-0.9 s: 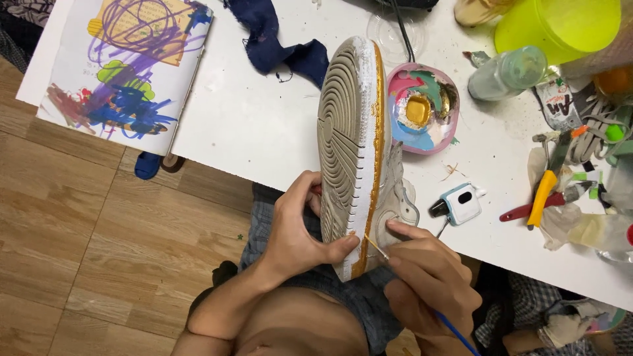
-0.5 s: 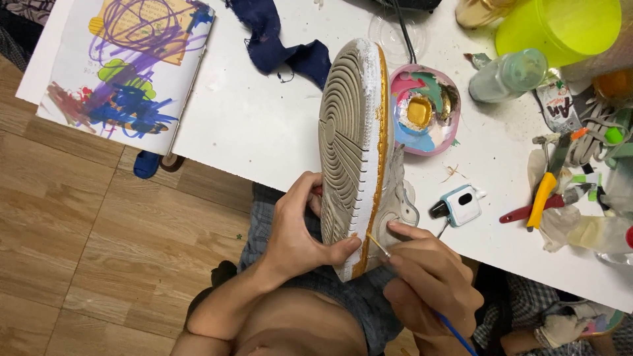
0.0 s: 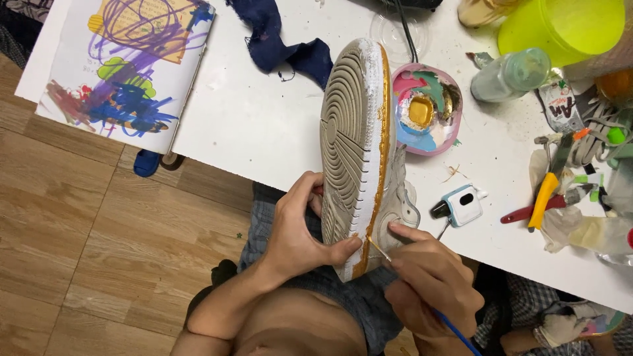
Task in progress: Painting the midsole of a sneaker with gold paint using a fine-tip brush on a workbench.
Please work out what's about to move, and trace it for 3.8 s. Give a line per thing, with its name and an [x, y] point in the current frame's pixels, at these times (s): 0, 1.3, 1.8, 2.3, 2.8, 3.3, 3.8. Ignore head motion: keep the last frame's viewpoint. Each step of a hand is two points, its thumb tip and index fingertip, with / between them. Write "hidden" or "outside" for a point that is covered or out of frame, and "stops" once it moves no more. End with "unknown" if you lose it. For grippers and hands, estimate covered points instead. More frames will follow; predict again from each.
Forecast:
blue fine-tip paintbrush: [424, 298] [432, 300] [438, 298] [428, 300] [419, 297] [422, 297] [428, 302]
right hand: [396, 275]/[396, 266] [412, 283]/[396, 264] [423, 280]/[398, 267] [411, 282]/[390, 267] [407, 290]/[389, 271] stops

